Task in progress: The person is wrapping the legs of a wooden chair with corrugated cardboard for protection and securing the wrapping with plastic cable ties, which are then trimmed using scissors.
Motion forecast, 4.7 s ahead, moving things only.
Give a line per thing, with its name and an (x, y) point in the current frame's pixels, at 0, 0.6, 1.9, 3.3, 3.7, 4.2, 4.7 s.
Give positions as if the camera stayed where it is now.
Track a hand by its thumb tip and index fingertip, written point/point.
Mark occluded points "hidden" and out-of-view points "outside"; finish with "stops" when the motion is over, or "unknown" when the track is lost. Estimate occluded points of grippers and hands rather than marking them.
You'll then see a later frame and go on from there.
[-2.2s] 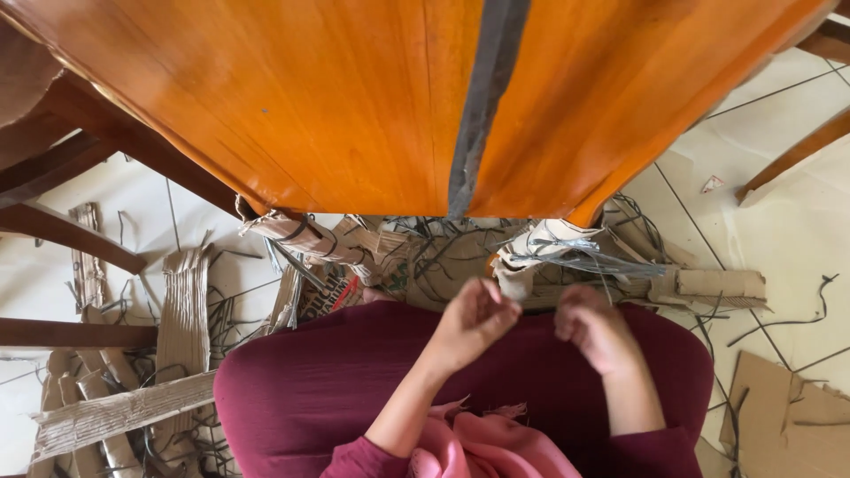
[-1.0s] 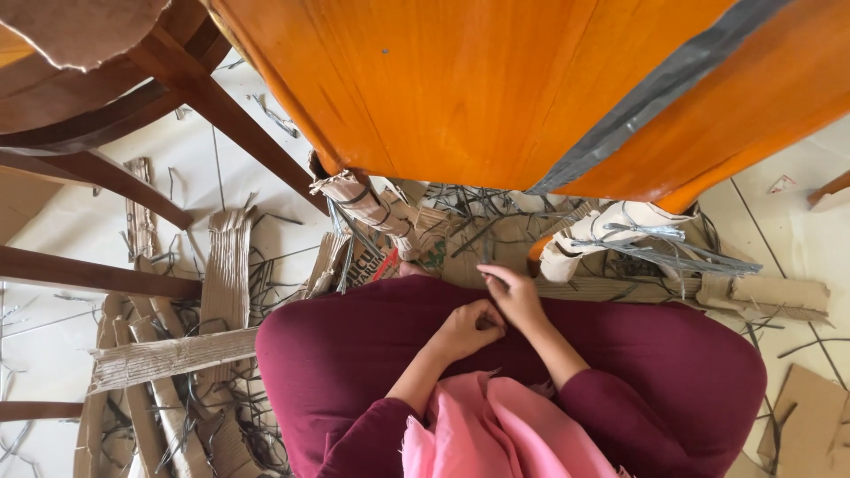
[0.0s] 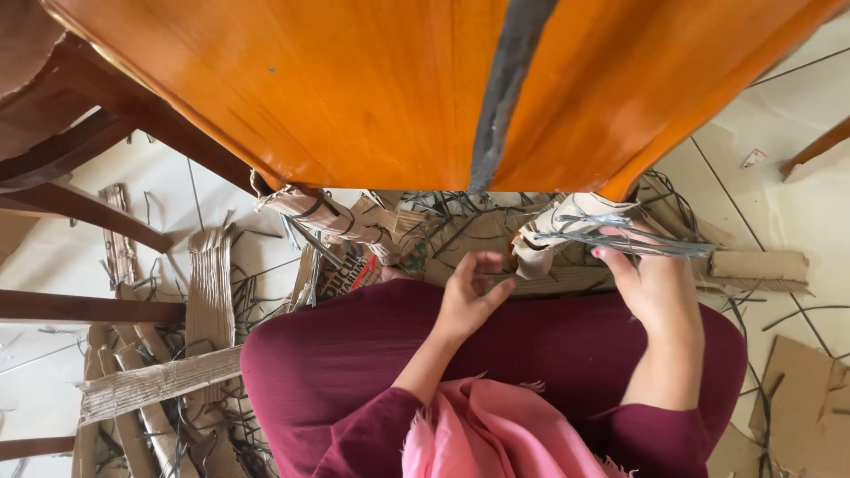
grey plastic tie strip: (571, 272) (536, 241) (531, 238) (530, 254) (538, 260) (557, 268) (570, 272)
left hand: (511, 283)/(499, 262) (520, 231)/(505, 226) (525, 224)/(507, 209) (538, 297)/(534, 294) (544, 299)/(540, 300) (559, 276)/(563, 271) (557, 270)/(567, 274)
right hand: (601, 247)/(605, 229) (555, 239)/(559, 223) (533, 244)/(535, 243) (539, 243)/(562, 266) (538, 244)/(564, 268) (563, 264)/(569, 245) (575, 280)/(593, 254)

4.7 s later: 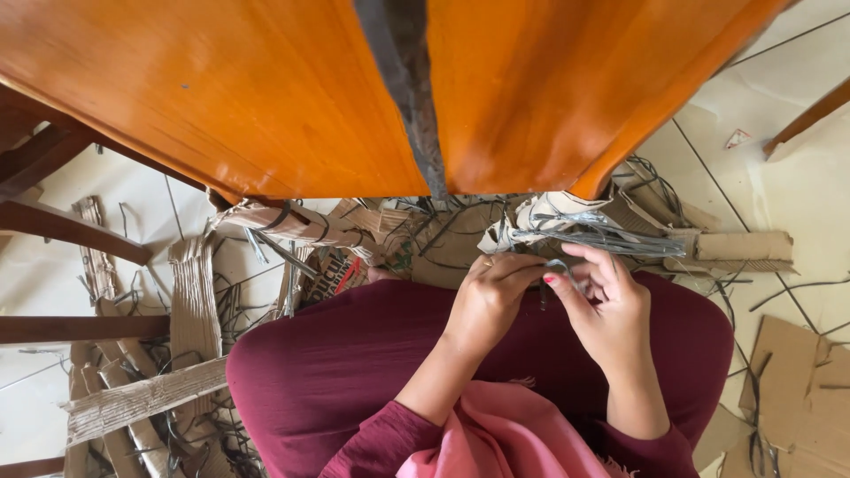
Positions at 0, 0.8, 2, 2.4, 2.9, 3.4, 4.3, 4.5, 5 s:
grey plastic tie strip: (549, 268) (535, 268) (541, 269) (526, 274) (512, 245) (513, 247) (509, 250) stops
left hand: (535, 268)/(545, 271) (523, 270)/(539, 275) (525, 273)/(541, 281) (514, 271)/(521, 285) (477, 250)/(492, 263) (476, 245)/(486, 233) (470, 224)/(456, 209) (494, 256)/(494, 251) (436, 219)/(443, 229)
right hand: (554, 277)/(571, 250) (542, 249)/(533, 254) (552, 260)/(550, 254) (543, 268)/(537, 275) (567, 234)/(554, 239) (556, 234)/(550, 237) (547, 236)/(546, 237) stops

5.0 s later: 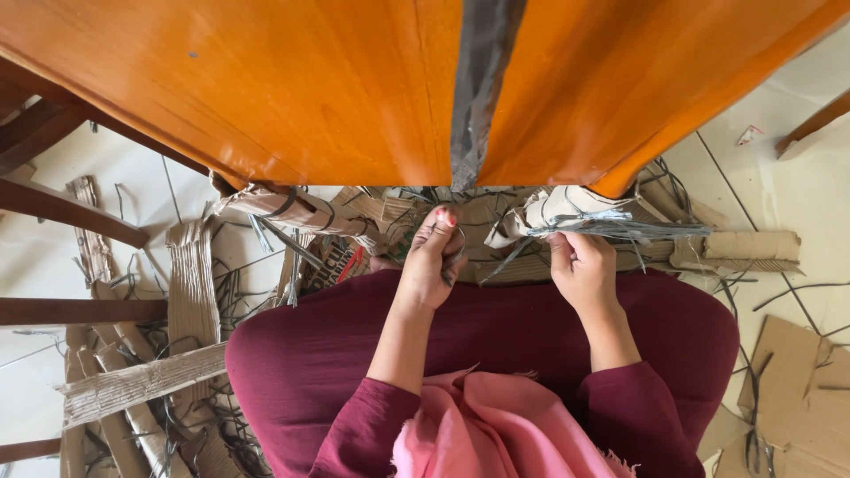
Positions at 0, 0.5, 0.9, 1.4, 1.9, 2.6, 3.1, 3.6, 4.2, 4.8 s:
grey plastic tie strip: (515, 251) (516, 250) (542, 241) (535, 231) (531, 243) (527, 264) (528, 246) (532, 252) (531, 252) (533, 244)
left hand: (445, 211)/(452, 222) (450, 276)/(428, 255) (538, 238)/(539, 252) (510, 226)/(529, 244) (518, 245)/(531, 243) (534, 256)/(532, 242) (540, 244)/(538, 237) (531, 239)/(528, 235) (531, 237)/(530, 235) (535, 252)/(532, 246)
right hand: (556, 234)/(552, 231) (553, 232)/(550, 232) (564, 237)/(561, 233) (561, 224)/(560, 224) (545, 248)/(544, 245) (526, 292)/(519, 276) (533, 260)/(531, 246) (534, 258)/(541, 248) (533, 256)/(543, 252) (536, 249)/(545, 241)

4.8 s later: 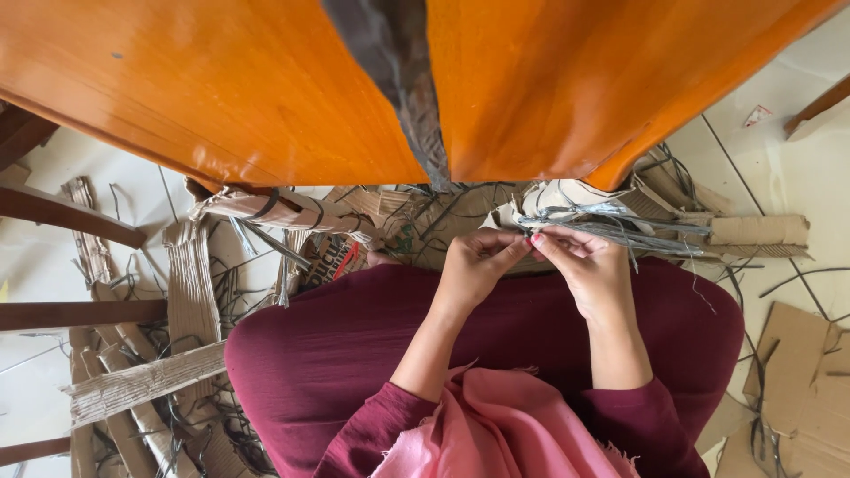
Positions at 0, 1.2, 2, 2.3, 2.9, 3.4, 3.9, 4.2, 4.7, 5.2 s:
grey plastic tie strip: hidden hidden hidden hidden (443, 229) (481, 257) (510, 257) (535, 246) (522, 232) (511, 227)
left hand: (532, 244)/(529, 238) (460, 235)/(467, 218) (431, 263)/(439, 255) (445, 281)/(450, 273) (450, 271)/(443, 234) (462, 279)/(475, 267) (461, 271)/(471, 265) (475, 265)/(483, 240) (500, 235)/(496, 208) (492, 218)/(498, 192)
right hand: (533, 241)/(542, 232) (557, 246)/(568, 237) (505, 270)/(501, 260) (503, 274)/(500, 266) (501, 277)/(497, 269) (501, 259)/(494, 241) (550, 246)/(545, 280) (581, 231)/(594, 245) (548, 232)/(544, 225) (532, 221)/(525, 209)

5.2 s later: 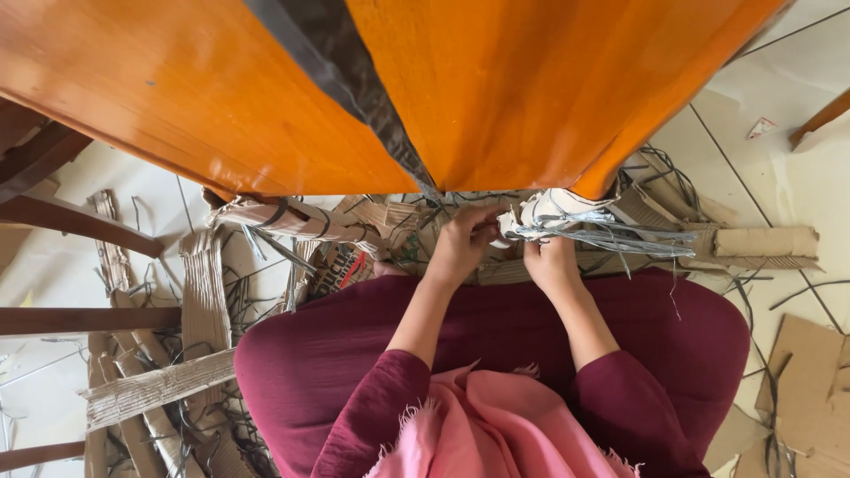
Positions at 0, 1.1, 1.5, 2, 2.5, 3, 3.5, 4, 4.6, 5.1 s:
grey plastic tie strip: (513, 236) (508, 242) (506, 243) (520, 246) (517, 247) (511, 252) (513, 259) (510, 256) stops
left hand: (494, 228)/(499, 202) (491, 232)/(489, 228) (497, 249)/(494, 245) (514, 250)/(509, 245) (519, 251)/(515, 243) (518, 257)/(514, 246) (517, 255)/(514, 247) (510, 254)/(510, 245) (511, 262)/(509, 243) (506, 257)/(510, 248)
right hand: (534, 230)/(526, 219) (527, 252)/(528, 242) (508, 238)/(529, 254) (524, 258)/(531, 261) (518, 265)/(516, 262) (524, 254)/(528, 258) (525, 269)/(521, 271) (526, 265)/(523, 262) (512, 249)/(513, 253) (517, 255)/(515, 253)

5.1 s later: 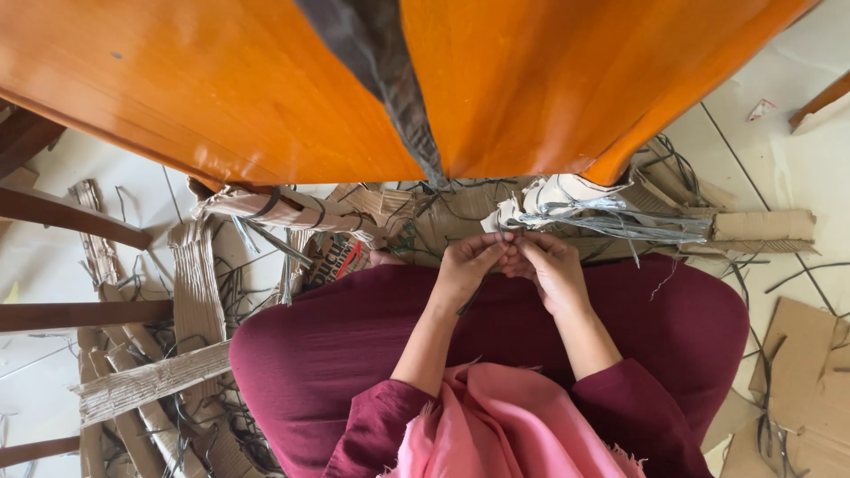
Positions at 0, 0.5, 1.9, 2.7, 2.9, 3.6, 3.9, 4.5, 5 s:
grey plastic tie strip: (509, 236) (506, 233) (526, 239) (514, 237) (513, 237) (513, 251) (508, 237) (514, 240) (522, 228)
left hand: (506, 244)/(509, 235) (477, 228)/(478, 214) (507, 230)/(509, 230) (518, 234)/(514, 232) (515, 237)/(513, 232) (499, 243)/(505, 227) (503, 237)/(502, 226) (499, 237)/(499, 232) (467, 215)/(477, 219)
right hand: (517, 241)/(515, 239) (522, 239)/(520, 262) (550, 230)/(550, 252) (524, 237)/(520, 245) (523, 240)/(524, 240) (517, 237)/(515, 233) (516, 245)/(509, 233) (517, 240)/(515, 236) (577, 214)/(573, 225)

